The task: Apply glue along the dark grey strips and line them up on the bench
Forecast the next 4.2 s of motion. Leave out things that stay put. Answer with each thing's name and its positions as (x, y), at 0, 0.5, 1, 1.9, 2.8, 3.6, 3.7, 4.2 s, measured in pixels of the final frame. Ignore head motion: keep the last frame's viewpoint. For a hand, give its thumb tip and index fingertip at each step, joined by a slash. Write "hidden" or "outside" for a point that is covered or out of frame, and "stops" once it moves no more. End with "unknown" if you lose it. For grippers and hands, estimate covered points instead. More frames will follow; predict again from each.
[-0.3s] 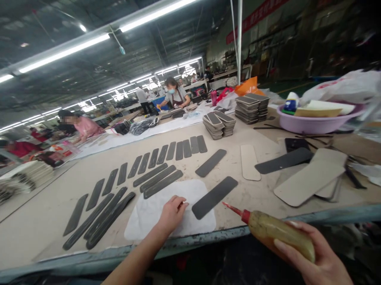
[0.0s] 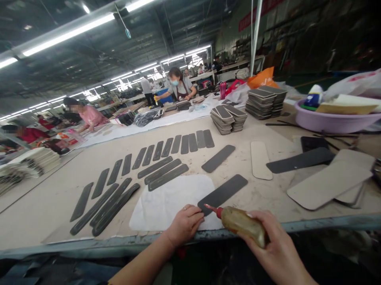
glue squeeze bottle with red nozzle: (240, 223) (230, 216) (262, 195) (235, 226) (255, 211) (273, 191) (272, 189) (279, 206)
dark grey strip: (223, 194) (223, 194) (222, 195) (223, 194) (226, 195) (231, 194) (232, 194) (235, 195)
right hand: (246, 229)/(250, 217) (236, 221)/(233, 210) (262, 198)/(269, 190) (239, 232)/(238, 219) (258, 216)/(262, 205) (274, 194)/(284, 185) (272, 193)/(282, 184) (278, 209)/(288, 199)

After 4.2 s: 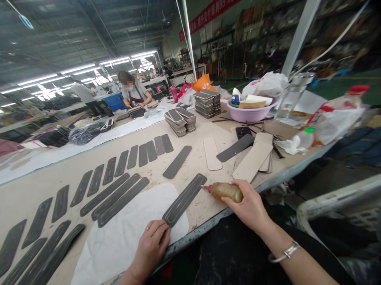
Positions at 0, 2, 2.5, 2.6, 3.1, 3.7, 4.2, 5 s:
glue squeeze bottle with red nozzle: (226, 192) (254, 199) (253, 199) (253, 199) (253, 200) (247, 204) (199, 229) (194, 221)
dark grey strip: (185, 200) (130, 210) (122, 215) stops
dark grey strip: (177, 162) (177, 162) (177, 162) (178, 162) (179, 161) (190, 207) (185, 208) (183, 209)
left hand: (167, 230)/(171, 229) (96, 244)/(105, 240) (166, 185)/(165, 183) (173, 180)/(172, 179) (168, 174)/(169, 178) (161, 217)/(161, 224) (157, 244)/(163, 236) (156, 244)/(162, 237)
right hand: (225, 196)/(230, 185) (257, 200)/(258, 190) (259, 203)/(259, 189) (259, 203)/(259, 189) (260, 202)/(259, 188) (251, 207)/(252, 192) (201, 233)/(204, 216) (197, 225)/(196, 213)

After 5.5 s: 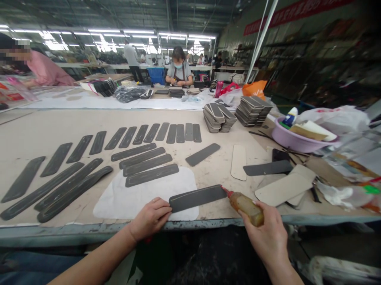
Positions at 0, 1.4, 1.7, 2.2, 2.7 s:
glue squeeze bottle with red nozzle: (245, 207) (248, 211) (215, 218) (252, 205) (252, 205)
right hand: (246, 210)/(256, 204) (248, 214)/(258, 207) (219, 225)/(221, 215) (252, 207)/(261, 200) (253, 208)/(261, 201)

